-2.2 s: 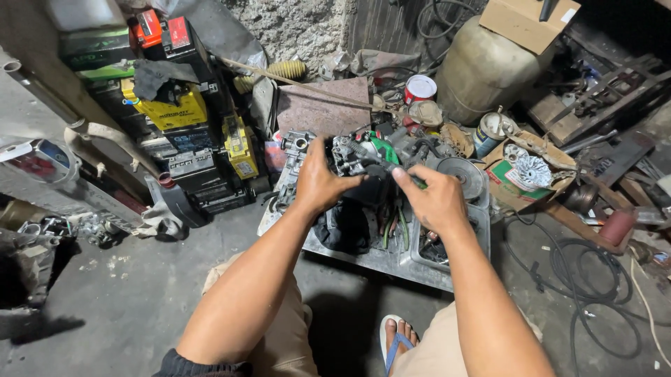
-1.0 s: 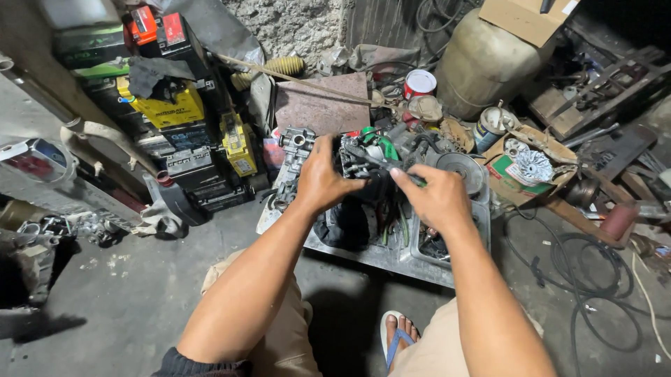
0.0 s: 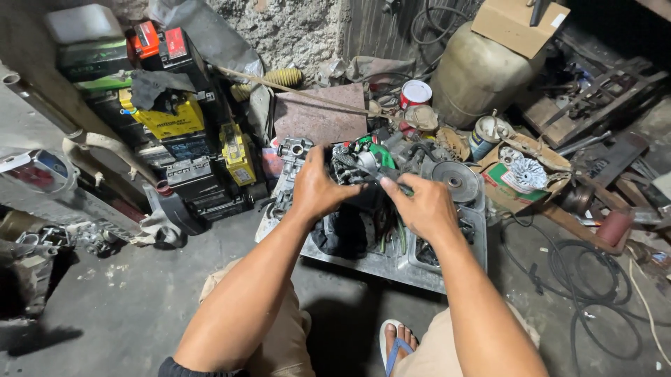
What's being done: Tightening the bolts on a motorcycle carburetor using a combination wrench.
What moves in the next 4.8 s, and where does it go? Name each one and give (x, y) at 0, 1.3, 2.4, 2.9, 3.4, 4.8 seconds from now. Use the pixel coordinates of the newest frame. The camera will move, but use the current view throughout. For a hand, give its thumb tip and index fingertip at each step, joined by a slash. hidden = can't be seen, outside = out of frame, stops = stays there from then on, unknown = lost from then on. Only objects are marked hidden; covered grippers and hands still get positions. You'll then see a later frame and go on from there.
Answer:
right hand: (387, 184)/(395, 192) (397, 180)/(405, 196) (397, 179)/(410, 188) (398, 180)/(409, 193) (403, 178)/(413, 187) (394, 185)/(403, 194)

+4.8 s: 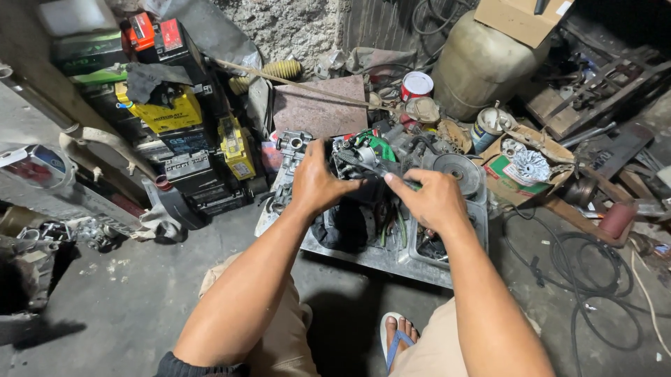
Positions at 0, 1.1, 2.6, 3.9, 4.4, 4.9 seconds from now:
green-handled metal hand tool: (380, 172) (388, 167) (384, 165) (387, 162) stops
left hand: (358, 186)/(328, 143) (358, 185)/(328, 144) (360, 187)/(333, 145) (360, 187)/(332, 143) (360, 194)/(346, 142) (357, 197)/(345, 140)

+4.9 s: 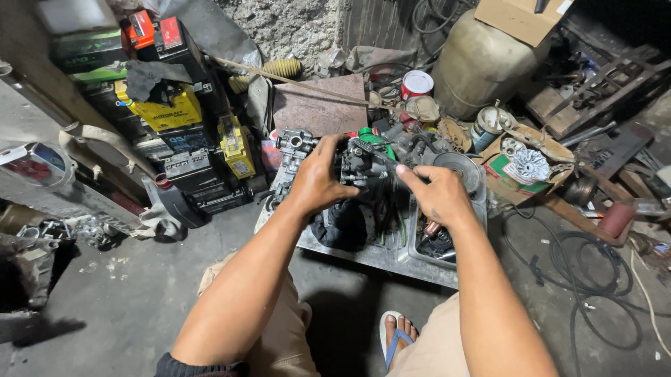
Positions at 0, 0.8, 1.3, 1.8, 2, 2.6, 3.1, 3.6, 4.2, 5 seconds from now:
metal motorcycle carburetor: (360, 164) (351, 162) (352, 159) stops
green-handled metal hand tool: (391, 163) (379, 167) (388, 162) (387, 164) (381, 168) (379, 170) (388, 166) (378, 164) (386, 163) (384, 165)
left hand: (356, 195)/(345, 138) (356, 191)/(336, 141) (360, 186)/(334, 139) (356, 183)/(330, 137) (357, 184)/(331, 138) (357, 185)/(333, 138) (356, 184)/(330, 138) (352, 182)/(322, 139) (356, 180)/(324, 136) (357, 183)/(329, 138)

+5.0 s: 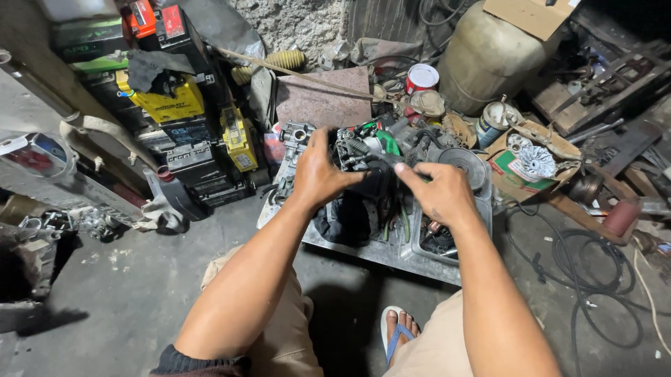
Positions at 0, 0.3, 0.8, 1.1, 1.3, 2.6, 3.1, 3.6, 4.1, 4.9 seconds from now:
metal motorcycle carburetor: (353, 152) (354, 152) (357, 153) (359, 155) (359, 155) (347, 147) (344, 145) (345, 146) (345, 147) (338, 141)
left hand: (362, 178)/(334, 131) (364, 181)/(336, 135) (362, 183)/(338, 132) (362, 187)/(342, 133) (362, 187)/(344, 134) (356, 173)/(328, 132) (359, 171)/(326, 133) (360, 172)/(325, 133) (358, 172)/(325, 131) (353, 166)/(317, 133)
right hand: (403, 168)/(409, 182) (397, 167)/(406, 179) (401, 176)/(409, 186) (404, 171)/(415, 181) (402, 176)/(414, 184) (412, 165)/(422, 172) (407, 169)/(412, 176) (410, 168)/(420, 175) (398, 172)/(408, 179) (404, 171)/(412, 180)

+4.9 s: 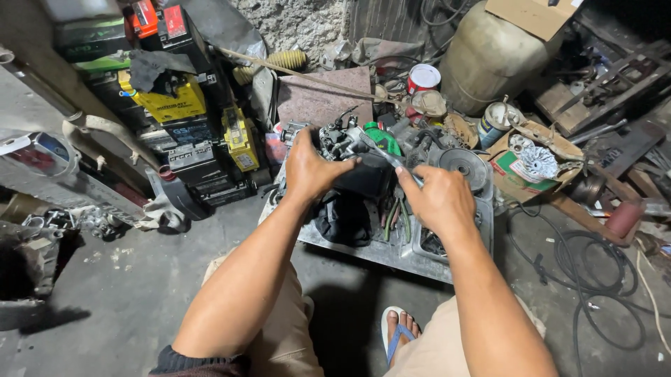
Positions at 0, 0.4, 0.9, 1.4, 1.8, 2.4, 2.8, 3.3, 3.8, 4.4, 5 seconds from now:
green-handled metal hand tool: (390, 158) (386, 158) (396, 166) (387, 184) (393, 168) (395, 158) (395, 161) (394, 162) (394, 161) (392, 160) (396, 155)
left hand: (353, 166)/(317, 133) (358, 170)/(323, 137) (355, 158)/(314, 131) (353, 153)/(314, 127) (354, 159)/(319, 126) (360, 167)/(325, 128) (359, 172)/(327, 130) (357, 172)/(328, 129) (357, 172)/(327, 131) (359, 165)/(324, 130) (357, 164)/(321, 135)
right hand: (403, 171)/(412, 180) (399, 170)/(407, 179) (400, 189)/(407, 188) (393, 189)/(399, 189) (398, 184)/(403, 182) (408, 161)/(418, 160) (409, 167)/(421, 164) (408, 168)/(420, 163) (406, 166)/(419, 165) (405, 166)/(416, 163) (410, 165)/(422, 161)

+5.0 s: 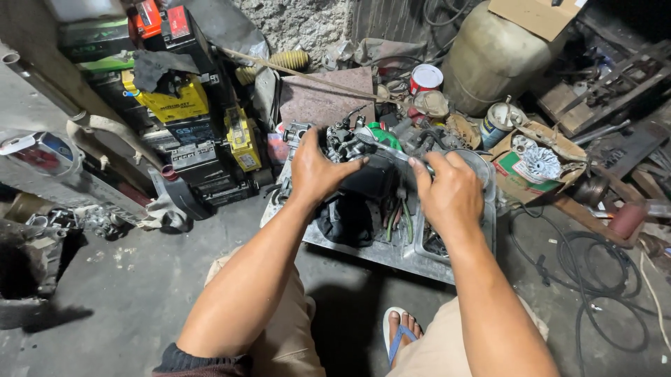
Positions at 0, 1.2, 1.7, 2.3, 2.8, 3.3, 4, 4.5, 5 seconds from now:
green-handled metal hand tool: (399, 156) (391, 165) (390, 163) (395, 160) (392, 162) (391, 162) (388, 156) (385, 164) (389, 165)
right hand: (414, 166)/(425, 162) (403, 171)/(411, 172) (403, 171)/(408, 172) (405, 168)/(411, 163) (404, 170)/(405, 162) (404, 169)/(404, 165) (396, 169)/(400, 165) (394, 178)/(398, 179) (397, 179)/(401, 178)

